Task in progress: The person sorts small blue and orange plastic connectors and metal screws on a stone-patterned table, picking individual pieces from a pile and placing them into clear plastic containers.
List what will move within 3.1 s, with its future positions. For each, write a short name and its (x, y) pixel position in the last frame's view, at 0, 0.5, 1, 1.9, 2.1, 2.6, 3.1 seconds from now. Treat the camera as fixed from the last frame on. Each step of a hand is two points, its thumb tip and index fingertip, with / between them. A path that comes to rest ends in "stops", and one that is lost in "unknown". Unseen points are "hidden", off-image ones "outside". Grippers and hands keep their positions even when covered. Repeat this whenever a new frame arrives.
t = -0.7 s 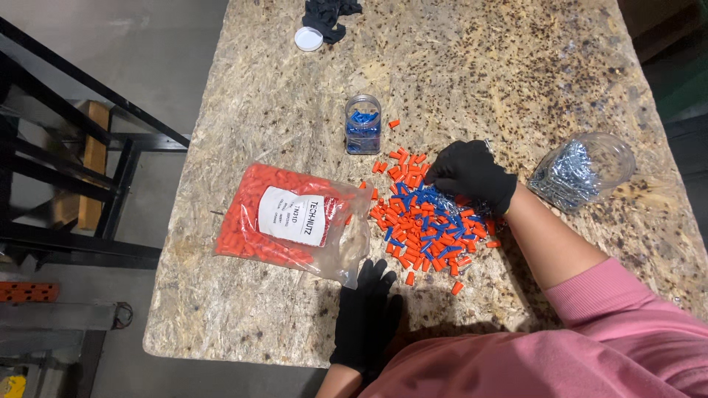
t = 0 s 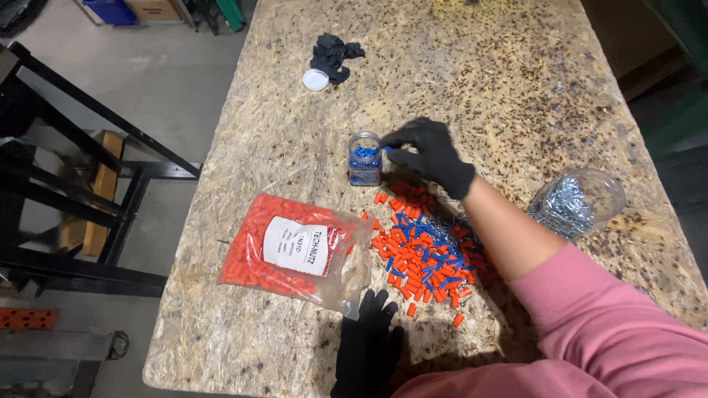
right hand: (385, 156)/(381, 146) (395, 179)/(391, 177) (399, 209)/(402, 219) (387, 212)/(394, 215) (384, 211)/(391, 213) (372, 154)/(376, 151) (407, 187)/(411, 195)

